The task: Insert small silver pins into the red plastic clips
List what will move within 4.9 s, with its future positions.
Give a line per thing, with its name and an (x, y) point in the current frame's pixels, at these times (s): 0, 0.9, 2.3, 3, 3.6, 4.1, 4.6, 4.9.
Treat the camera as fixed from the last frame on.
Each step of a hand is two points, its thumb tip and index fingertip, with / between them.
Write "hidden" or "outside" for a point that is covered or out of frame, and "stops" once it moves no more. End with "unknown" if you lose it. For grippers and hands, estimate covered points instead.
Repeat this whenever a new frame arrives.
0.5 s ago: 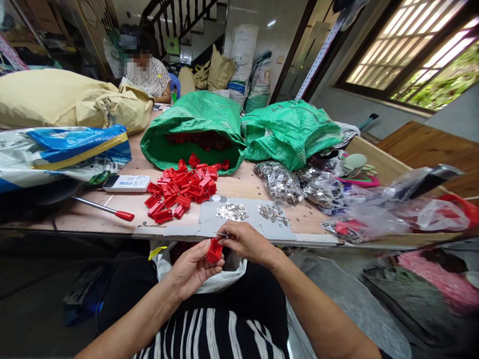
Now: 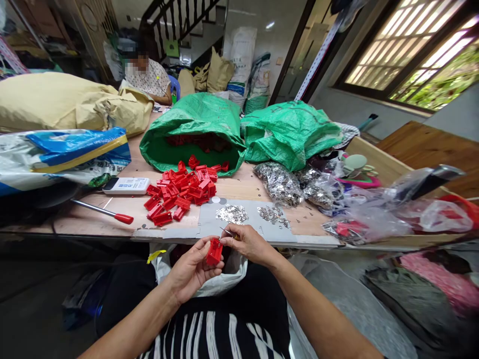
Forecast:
red plastic clip: (215, 252) (215, 259) (206, 244) (198, 237) (203, 230) (203, 231) (204, 229) (208, 230)
small yellow-handled pick tool: (229, 233) (227, 239) (235, 227) (221, 208) (227, 222) (221, 234) hidden hidden
left hand: (210, 244)/(215, 239) (216, 246)/(218, 240) (207, 250)/(207, 234) (197, 238)/(196, 223) (204, 231)/(202, 215) (203, 231)/(204, 215) (209, 236)/(209, 218) (211, 236)/(217, 221)
right hand: (221, 240)/(223, 242) (220, 250)/(224, 246) (222, 231)/(223, 230) (222, 214)/(220, 213) (219, 225)/(219, 227) (214, 238)/(212, 236) (224, 233)/(216, 229) (223, 238)/(218, 235)

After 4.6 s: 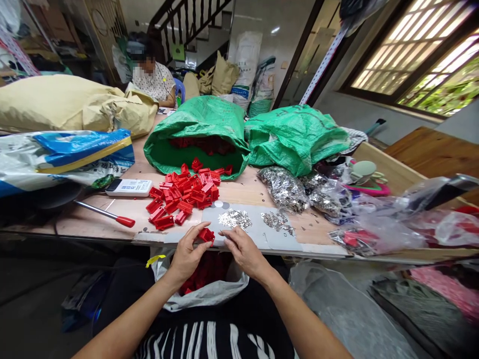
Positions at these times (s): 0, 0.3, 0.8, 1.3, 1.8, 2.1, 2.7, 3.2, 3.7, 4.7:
red plastic clip: (206, 235) (210, 236) (210, 236) (209, 237) (211, 244) (209, 244) (207, 250) hidden hidden hidden
red plastic clip: hidden hidden hidden hidden hidden hidden hidden hidden (191, 204) (214, 256)
left hand: (211, 242)/(211, 224) (213, 243)/(219, 227) (212, 243)/(219, 228) (212, 244)/(216, 230) (207, 237)/(207, 238) (203, 239)/(209, 237) (204, 244)/(205, 247) (200, 265)/(199, 261) (195, 251)/(194, 248) (217, 260)/(210, 248)
right hand: (227, 240)/(218, 235) (225, 245)/(220, 242) (224, 244)/(218, 244) (224, 243)/(219, 240) (223, 250)/(213, 235) (220, 251)/(210, 238) (217, 237)/(208, 240) (192, 216)/(192, 204) (194, 210)/(194, 205) (285, 233)/(282, 231)

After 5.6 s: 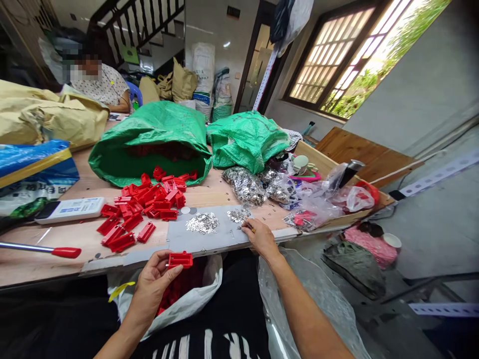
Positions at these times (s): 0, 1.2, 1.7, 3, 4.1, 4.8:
red plastic clip: (180, 260) (179, 261) (179, 260) (187, 272) (174, 256) (175, 256)
small yellow-handled pick tool: (246, 226) (199, 257) (208, 246) (203, 258) (214, 228) (214, 226)
left hand: (181, 264)/(174, 253) (179, 265)/(182, 252) (181, 266)/(180, 252) (188, 277)/(187, 263) (178, 262)/(174, 250) (178, 261)/(175, 249)
right hand: (245, 228)/(243, 228) (196, 258)/(191, 260) (196, 253)/(192, 253) (195, 272)/(199, 262) (212, 231)/(213, 231) (211, 230)/(211, 230)

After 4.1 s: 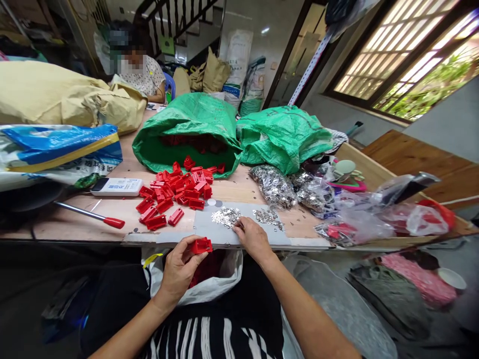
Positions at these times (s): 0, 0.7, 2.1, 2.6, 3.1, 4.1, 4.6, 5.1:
red plastic clip: (202, 245) (203, 245) (199, 234) (200, 234) (200, 236) (200, 245) (200, 248) hidden
small yellow-handled pick tool: (239, 225) (239, 224) (225, 239) hidden hidden hidden hidden hidden
left hand: (205, 252)/(202, 240) (206, 251)/(203, 239) (201, 240)/(204, 227) (202, 240)/(208, 226) (199, 240)/(208, 229) (196, 240)/(199, 238) (195, 242)/(199, 240) (189, 255)/(188, 253)
right hand: (236, 228)/(237, 228) (236, 227)/(236, 227) (217, 242)/(212, 239) (214, 241)/(209, 241) (213, 240)/(210, 241) (211, 251)/(201, 239) (210, 243)/(200, 243) (185, 229)/(186, 215)

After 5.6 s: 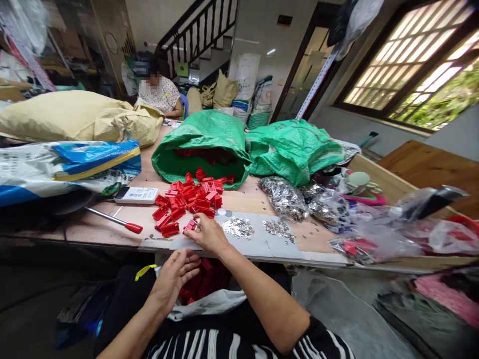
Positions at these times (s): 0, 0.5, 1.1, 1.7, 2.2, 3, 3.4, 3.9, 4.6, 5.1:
red plastic clip: (191, 226) (211, 264) (210, 261) (215, 251) (211, 256) (217, 255) (217, 255) (214, 258) (219, 270) (223, 275)
small yellow-handled pick tool: hidden (248, 246) (257, 230) (250, 242) (281, 231) (275, 236) (239, 254) (235, 257) (236, 258) (238, 269)
left hand: (188, 251)/(192, 252) (213, 266)/(211, 254) (212, 262)/(210, 248) (214, 253)/(212, 237) (212, 256)/(208, 240) (221, 259)/(212, 247) (219, 263)/(216, 247) (219, 267)/(215, 249) (224, 277)/(224, 260) (226, 283)/(220, 267)
right hand: (186, 234)/(193, 218) (237, 250)/(235, 241) (254, 234)/(252, 234) (244, 241)/(239, 241) (277, 231)/(273, 229) (266, 235)/(266, 236) (230, 254)/(230, 255) (227, 256)/(223, 257) (224, 266)/(232, 261) (232, 279)/(233, 271)

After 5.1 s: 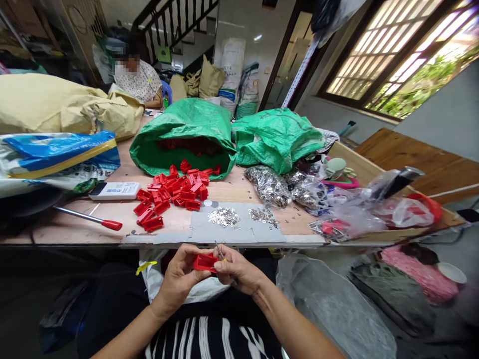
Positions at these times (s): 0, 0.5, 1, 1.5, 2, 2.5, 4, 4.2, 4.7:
red plastic clip: (207, 263) (196, 246) (195, 244) (196, 239) (197, 241) (195, 235) (196, 233) (191, 234) (196, 244)
small yellow-handled pick tool: (222, 256) (251, 226) (246, 223) (221, 238) (215, 247) hidden hidden hidden hidden
left hand: (210, 270)/(204, 256) (200, 250)/(189, 240) (200, 246)/(190, 236) (196, 240)/(194, 225) (198, 243)/(199, 225) (202, 239)/(199, 221) (201, 240)/(201, 228) (198, 235)/(196, 225) (193, 236)/(199, 236)
right hand: (215, 266)/(218, 259) (245, 228)/(244, 231) (242, 226)/(242, 226) (214, 240)/(209, 238) (207, 254)/(203, 251) (217, 238)/(209, 234) (214, 237)/(207, 232) (214, 243)/(205, 231) (207, 250)/(197, 238)

